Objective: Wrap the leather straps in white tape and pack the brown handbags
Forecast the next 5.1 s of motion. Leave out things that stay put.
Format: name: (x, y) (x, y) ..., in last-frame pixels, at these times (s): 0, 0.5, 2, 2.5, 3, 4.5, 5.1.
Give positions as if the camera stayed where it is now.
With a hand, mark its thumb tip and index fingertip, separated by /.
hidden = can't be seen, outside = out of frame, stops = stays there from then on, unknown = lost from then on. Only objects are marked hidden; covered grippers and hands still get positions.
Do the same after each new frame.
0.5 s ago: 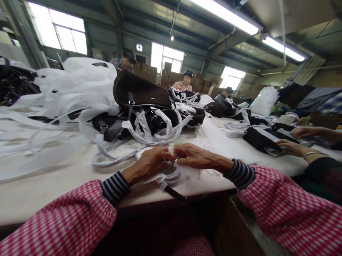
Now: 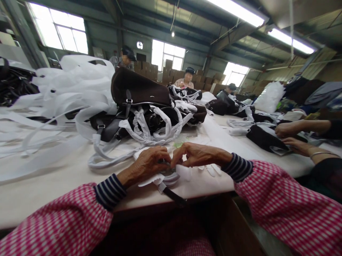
left hand: (169, 166)/(172, 167) (172, 163)/(171, 165) (162, 171)/(164, 178) (154, 168)/(162, 173) (158, 172)/(165, 179) (168, 169)/(163, 163) (156, 182)/(159, 170)
right hand: (184, 166)/(171, 171) (176, 170)/(173, 172) (184, 168)/(180, 175) (176, 174)/(179, 179) (175, 172)/(178, 177) (172, 174)/(169, 175) (168, 174)/(163, 177)

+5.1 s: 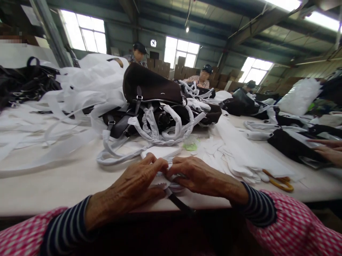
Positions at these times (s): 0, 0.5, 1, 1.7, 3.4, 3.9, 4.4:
coiled strap wrapped in white tape: (170, 182) (169, 180) (166, 179) (179, 181) hidden (224, 161) (219, 162)
left hand: (162, 185)/(166, 172) (162, 185)/(163, 189) (162, 185)/(159, 191) (185, 204)/(188, 163) (114, 168)/(121, 163) (74, 144)/(77, 135) (45, 132)/(48, 125)
right hand: (176, 178)/(170, 181) (178, 179)/(178, 182) (177, 183)/(169, 182) (204, 163)/(201, 155) unknown

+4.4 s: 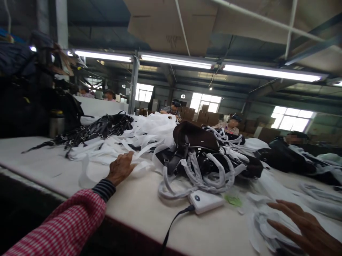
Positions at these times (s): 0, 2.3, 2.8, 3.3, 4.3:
left hand: (134, 162)/(135, 156) (130, 155)/(129, 147) unknown

